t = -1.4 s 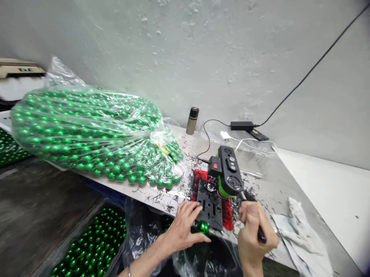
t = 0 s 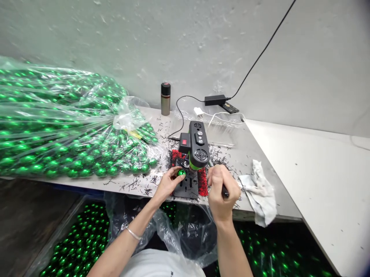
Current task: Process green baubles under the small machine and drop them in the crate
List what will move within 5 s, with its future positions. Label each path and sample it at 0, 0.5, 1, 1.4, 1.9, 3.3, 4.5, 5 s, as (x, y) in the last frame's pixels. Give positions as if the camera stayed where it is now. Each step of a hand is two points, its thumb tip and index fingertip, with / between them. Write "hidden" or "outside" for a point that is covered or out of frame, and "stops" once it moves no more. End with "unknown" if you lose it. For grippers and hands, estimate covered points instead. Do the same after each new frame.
shiny green bauble: (182, 174) (183, 176) (188, 178) (186, 179) (187, 179) (185, 185) hidden hidden
shiny green bauble: hidden hidden hidden hidden hidden hidden (159, 155) (184, 175)
black-handled drill press lever: (224, 190) (222, 192) (221, 195) (220, 197) (218, 199) (222, 193) (215, 200) (218, 198)
left hand: (185, 175)/(182, 169) (186, 179)/(184, 171) (189, 181)/(188, 173) (187, 182)/(186, 174) (189, 183)/(187, 175) (187, 191)/(184, 182) (158, 152)/(158, 152) (185, 179)/(186, 171)
right hand: (214, 169)/(211, 186) (213, 172)/(208, 187) (212, 175)/(208, 190) (212, 177)/(206, 191) (211, 181)/(204, 193) (213, 176)/(208, 189) (209, 182)/(204, 196) (211, 179)/(206, 193)

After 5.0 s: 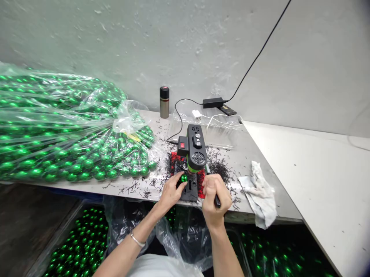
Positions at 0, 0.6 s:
black-handled drill press lever: (216, 200) (206, 206)
right hand: (209, 182)/(205, 196) (203, 193)/(198, 201)

